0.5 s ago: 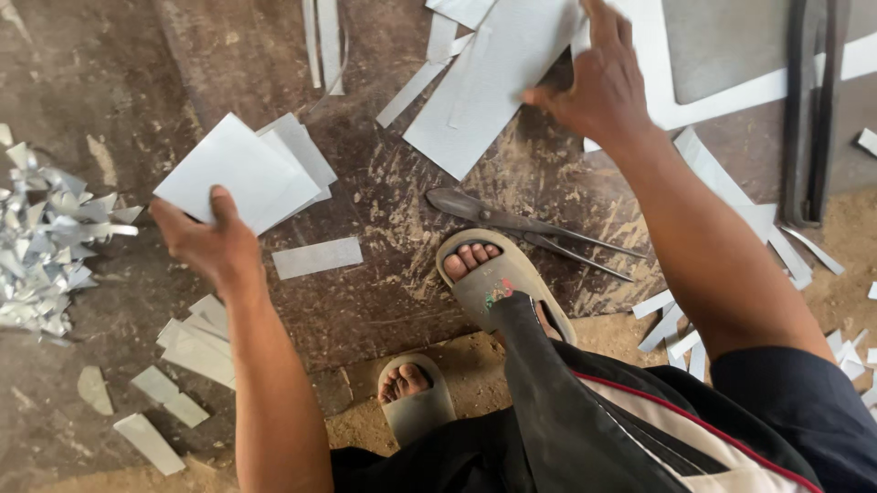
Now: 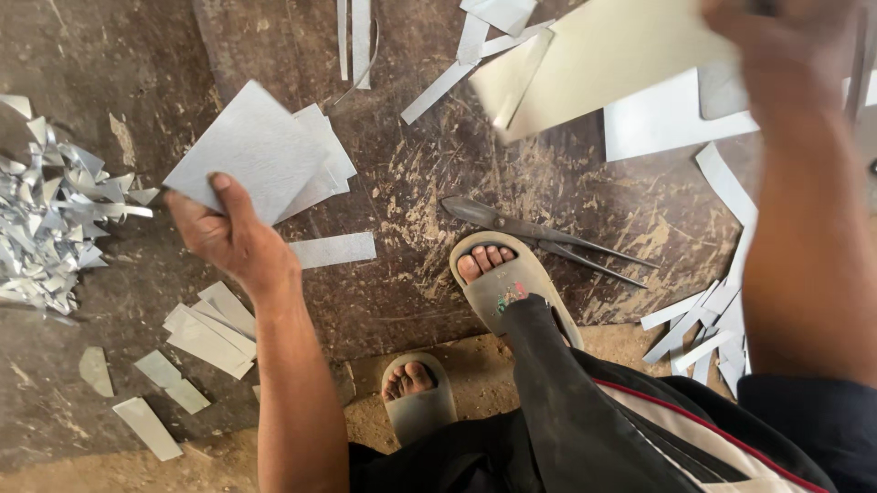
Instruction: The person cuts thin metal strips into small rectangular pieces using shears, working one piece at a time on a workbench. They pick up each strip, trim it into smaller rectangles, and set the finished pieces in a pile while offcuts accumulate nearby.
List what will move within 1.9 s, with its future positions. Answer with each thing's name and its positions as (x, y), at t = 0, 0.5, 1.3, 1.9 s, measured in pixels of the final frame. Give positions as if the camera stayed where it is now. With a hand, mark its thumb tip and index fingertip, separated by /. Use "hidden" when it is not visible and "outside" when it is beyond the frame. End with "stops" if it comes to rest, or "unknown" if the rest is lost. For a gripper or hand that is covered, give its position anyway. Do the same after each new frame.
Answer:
square metal sheet: (249, 155) (270, 177) stops
long wide metal strip: (603, 58) (501, 167) (466, 197) (471, 196)
narrow metal offcut strip: (523, 79) (506, 91) stops
left hand: (222, 179)/(225, 190) (370, 172)/(356, 191) (394, 197)/(387, 185) (395, 229)/(376, 213)
right hand: (698, 15)/outside (652, 164)/(648, 164) (472, 239)/(476, 223) (460, 246)/(474, 223)

